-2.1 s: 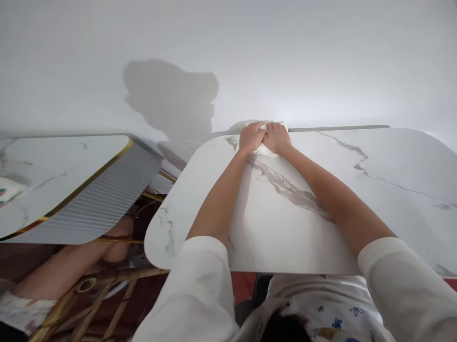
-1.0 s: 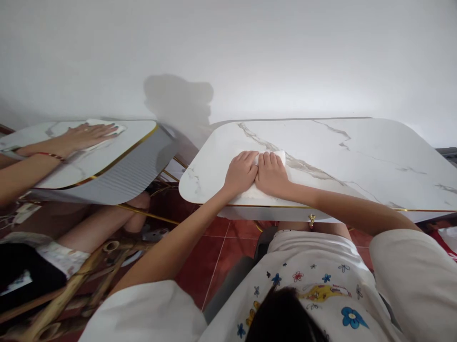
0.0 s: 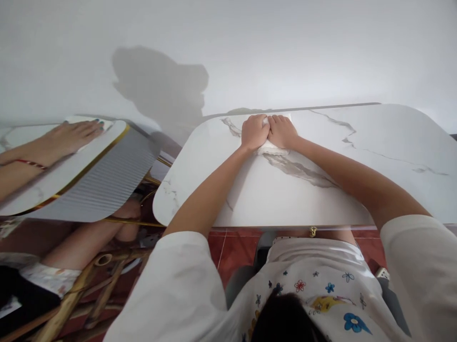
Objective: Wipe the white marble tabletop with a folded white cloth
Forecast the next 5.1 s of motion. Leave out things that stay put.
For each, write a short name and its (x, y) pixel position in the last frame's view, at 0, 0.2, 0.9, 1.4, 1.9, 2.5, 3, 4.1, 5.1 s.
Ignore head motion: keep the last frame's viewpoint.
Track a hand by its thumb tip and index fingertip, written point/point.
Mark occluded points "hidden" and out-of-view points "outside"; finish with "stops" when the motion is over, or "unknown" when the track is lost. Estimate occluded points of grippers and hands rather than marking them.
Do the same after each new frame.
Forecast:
folded white cloth: (269, 134) (270, 126) (271, 121) (270, 151) (264, 191) (290, 171) (290, 129) (293, 130) (328, 190)
left hand: (267, 124)/(270, 117) (270, 114)/(272, 109) (269, 111)/(273, 104) (266, 141)/(271, 132) (257, 181)/(265, 167) (287, 161)/(293, 149) (289, 120)/(292, 111) (289, 122)/(295, 113) (322, 182)/(326, 166)
right hand: (268, 128)/(268, 122) (269, 117)/(270, 113) (270, 112)/(271, 108) (268, 144)/(269, 136) (263, 185)/(262, 167) (292, 165)/(285, 153) (288, 121)/(287, 113) (292, 124)/(289, 116) (329, 185)/(317, 166)

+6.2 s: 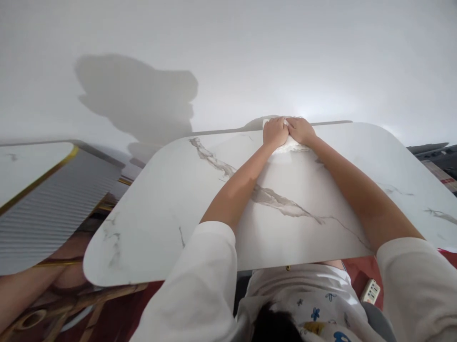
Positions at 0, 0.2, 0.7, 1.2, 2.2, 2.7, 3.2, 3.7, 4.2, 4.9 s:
folded white cloth: (287, 136) (288, 135) (289, 164) (296, 216) (310, 152) (303, 134) (304, 144) (313, 196) (354, 211) (326, 149)
left hand: (282, 124)/(287, 121) (283, 125)/(288, 121) (283, 155)/(288, 147) (290, 205)/(294, 184) (308, 143)/(309, 136) (302, 123)/(304, 119) (303, 136)/(304, 127) (311, 187)/(312, 172) (351, 201)/(344, 180) (327, 137)/(326, 130)
right hand: (288, 123)/(285, 127) (288, 124)/(284, 125) (289, 154)/(283, 147) (299, 205)/(289, 189) (311, 142)/(303, 138) (304, 121)/(298, 120) (306, 134)/(299, 128) (315, 185)/(305, 172) (352, 197)/(337, 183) (326, 135)/(318, 132)

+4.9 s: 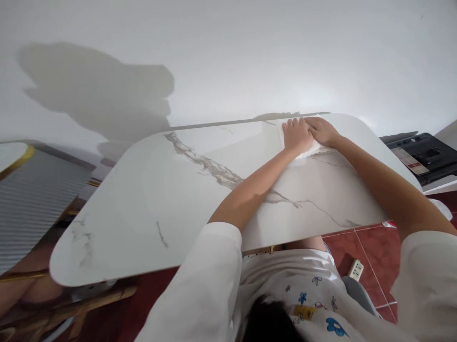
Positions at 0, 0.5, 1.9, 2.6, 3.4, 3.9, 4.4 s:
folded white cloth: (306, 140) (297, 127) (352, 194) (324, 144) (310, 124) (320, 153) (342, 196)
left hand: (305, 128)/(305, 121) (299, 116)/(299, 109) (349, 187)/(341, 168) (325, 136)/(321, 129) (310, 115)/(309, 108) (321, 143)/(317, 132) (342, 186)/(335, 165)
right hand: (304, 126)/(298, 124) (297, 114)/(292, 113) (348, 183)/(332, 168) unknown

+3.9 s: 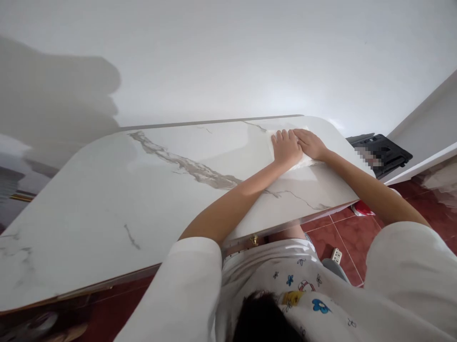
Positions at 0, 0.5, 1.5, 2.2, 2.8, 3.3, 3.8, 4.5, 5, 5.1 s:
folded white cloth: (296, 150) (315, 185) (310, 142) (296, 126) (313, 152) (337, 181) (347, 161) (315, 128) (319, 133) (322, 136)
left hand: (295, 141)/(292, 132) (314, 177)/(307, 160) (313, 134)/(309, 127) (298, 117)/(297, 110) (315, 144)/(311, 135) (339, 172)/(331, 157) (350, 153)/(343, 144) (317, 119)/(316, 115) (323, 124)/(321, 119) (326, 127)/(323, 121)
right hand: (295, 139)/(286, 134) (313, 173)/(301, 163) (311, 132)/(303, 128) (297, 114)/(292, 111) (314, 141)/(306, 135) (338, 169)/(327, 158) (347, 150)/(337, 144) (317, 119)/(311, 114) (323, 124)/(316, 118) (326, 127)/(319, 121)

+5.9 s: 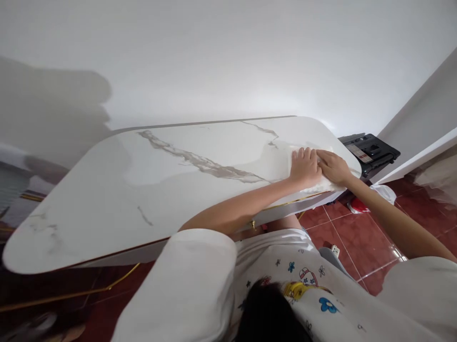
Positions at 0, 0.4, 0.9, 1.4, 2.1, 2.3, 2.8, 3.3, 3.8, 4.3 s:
folded white cloth: (317, 170) (217, 197) (68, 227) (113, 168) (136, 144) (128, 153) (94, 194) (76, 226) (105, 221) (143, 170)
left hand: (316, 164)/(315, 151) (209, 192)/(216, 169) (33, 221)/(64, 192) (98, 154)/(117, 144) (124, 137)/(136, 126) (118, 144)/(130, 132) (78, 184)/(96, 165) (61, 217)/(82, 190) (93, 212)/(111, 185) (131, 159)/(141, 145)
right hand: (318, 161)/(310, 154) (215, 188)/(216, 176) (37, 221)/(61, 194) (100, 155)/(116, 150) (127, 135)/(136, 129) (118, 142)/(129, 135) (75, 183)/(94, 170) (55, 216)/(79, 195) (94, 211)/(109, 192) (133, 159)/(141, 153)

